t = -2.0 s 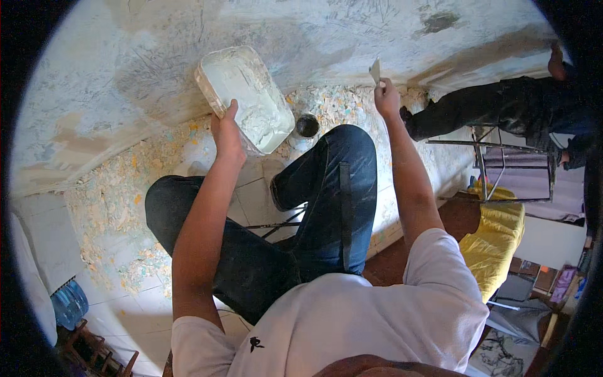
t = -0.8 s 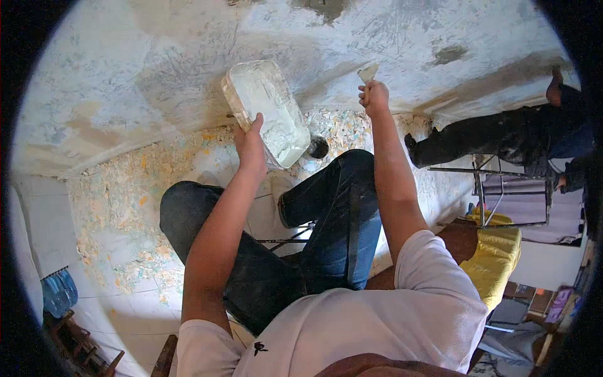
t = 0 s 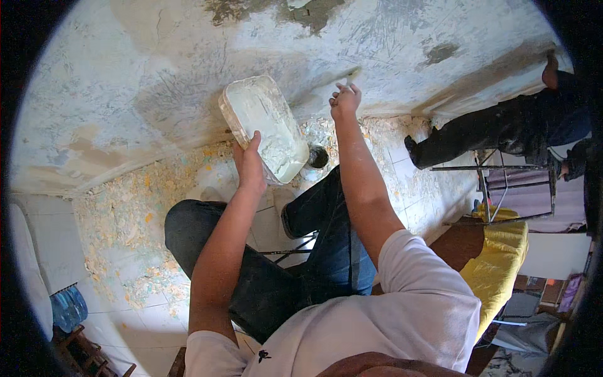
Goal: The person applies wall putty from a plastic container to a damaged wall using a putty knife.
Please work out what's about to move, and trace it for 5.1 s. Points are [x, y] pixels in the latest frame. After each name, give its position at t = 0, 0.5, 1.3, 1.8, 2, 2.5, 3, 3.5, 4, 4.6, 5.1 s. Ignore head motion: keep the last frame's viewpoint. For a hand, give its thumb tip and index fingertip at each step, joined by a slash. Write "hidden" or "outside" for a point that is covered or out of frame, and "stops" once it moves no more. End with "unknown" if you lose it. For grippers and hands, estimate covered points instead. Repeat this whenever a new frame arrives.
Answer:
plastic putty container: [265, 128] [263, 130] [276, 122] [276, 128] [271, 126] [281, 118] [302, 108] [323, 134] [295, 111] [199, 169] [204, 147]
putty knife with wooden handle: [347, 85] [335, 85] [356, 96] [365, 62] [365, 78] [383, 114] [383, 91] [399, 103] [393, 83] [381, 87] [343, 88]
left hand: [257, 133]/[250, 128] [256, 133]/[250, 127] [268, 127]/[261, 120] [266, 133]/[260, 124] [262, 132]/[258, 125] [266, 121]/[268, 115] [304, 116]/[293, 112] [329, 139]/[314, 135] [284, 122]/[282, 115] [182, 198]/[191, 175] [186, 169]/[196, 155]
right hand: [342, 89]/[352, 86] [337, 80]/[344, 80] [356, 100]/[355, 96] [365, 66]/[362, 71] [367, 80]/[363, 86] [383, 106]/[387, 105] [381, 97]/[384, 90] [395, 118]/[390, 110] [391, 94]/[392, 85] [380, 96]/[378, 88] [344, 94]/[342, 87]

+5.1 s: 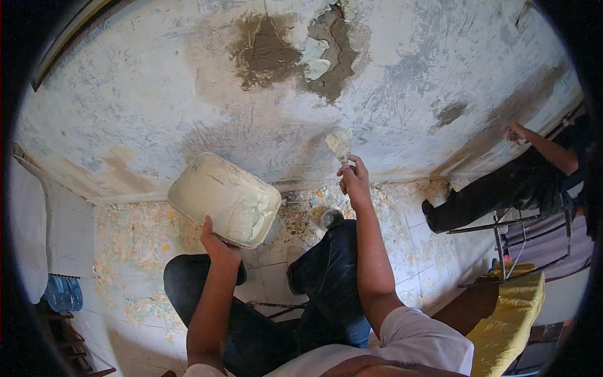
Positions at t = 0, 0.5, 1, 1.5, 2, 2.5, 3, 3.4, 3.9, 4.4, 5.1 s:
plastic putty container: [224, 200] [222, 203] [196, 220] [188, 236] [184, 232] [195, 230] [202, 237] [208, 223] [214, 219] [211, 210] [208, 213]
putty knife with wooden handle: [344, 158] [326, 167] [256, 224] [237, 253] [215, 267] [219, 276] [233, 283] [255, 260] [286, 158] [269, 64] [214, 66]
left hand: [208, 214]/[217, 205] [202, 219]/[217, 206] [185, 241]/[195, 223] [182, 251]/[187, 238] [178, 247]/[183, 234] [184, 238]/[190, 226] [192, 239]/[195, 229] [198, 229]/[199, 218] [198, 226]/[205, 213] [198, 219]/[201, 208] [194, 222]/[198, 211]
right hand: [344, 164]/[344, 157] [327, 173]/[328, 164] [264, 237]/[264, 209] [243, 268]/[237, 241] [227, 279]/[214, 259] [230, 288]/[223, 267] [240, 290]/[235, 268] [267, 272]/[259, 254] [260, 179]/[293, 158] [241, 73]/[271, 68] [192, 96]/[208, 84]

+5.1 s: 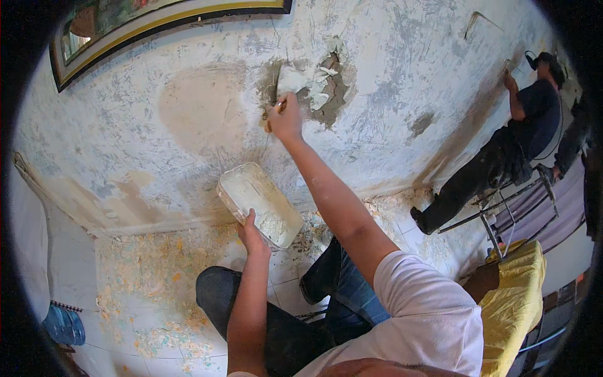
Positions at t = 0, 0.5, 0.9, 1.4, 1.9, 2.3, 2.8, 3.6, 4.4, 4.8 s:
putty knife with wooden handle: [285, 92] [319, 102] [284, 96] [306, 107] [291, 113] [298, 95] [307, 65] [327, 86] [319, 99] [272, 88]
right hand: [268, 110]/[281, 104] [311, 103]/[324, 102] [271, 89]/[282, 89] [294, 102]/[305, 103] [276, 111]/[288, 109] [289, 89]/[298, 89] [299, 59]/[307, 64] [326, 81]/[333, 76] [318, 95]/[326, 95] [276, 90]/[286, 88]

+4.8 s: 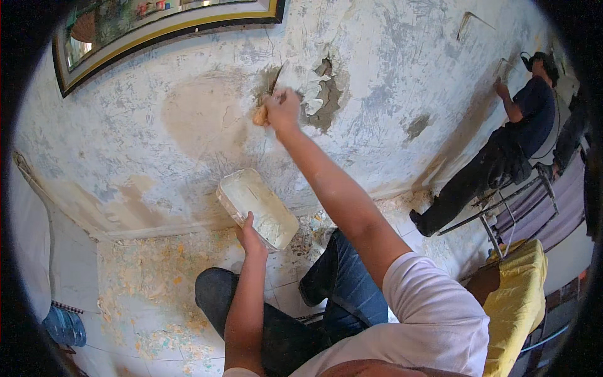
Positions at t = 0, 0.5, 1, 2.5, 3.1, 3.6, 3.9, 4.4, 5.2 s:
putty knife with wooden handle: [269, 94] [302, 86] [301, 116] [297, 233] [273, 246] [276, 253] [283, 252] [285, 242] [283, 247]
left hand: [253, 213]/[249, 208] [253, 211]/[248, 207] [255, 210]/[250, 205] [236, 223]/[239, 215] [242, 223]/[247, 217] [242, 224]/[243, 218] [247, 222]/[244, 216] stops
right hand: [273, 96]/[282, 95] [293, 81]/[301, 85] [293, 111]/[301, 114] [304, 246]/[300, 231] [286, 257]/[278, 239] [286, 261]/[279, 246] [289, 259]/[284, 245] [296, 255]/[291, 239] [290, 252]/[286, 238]

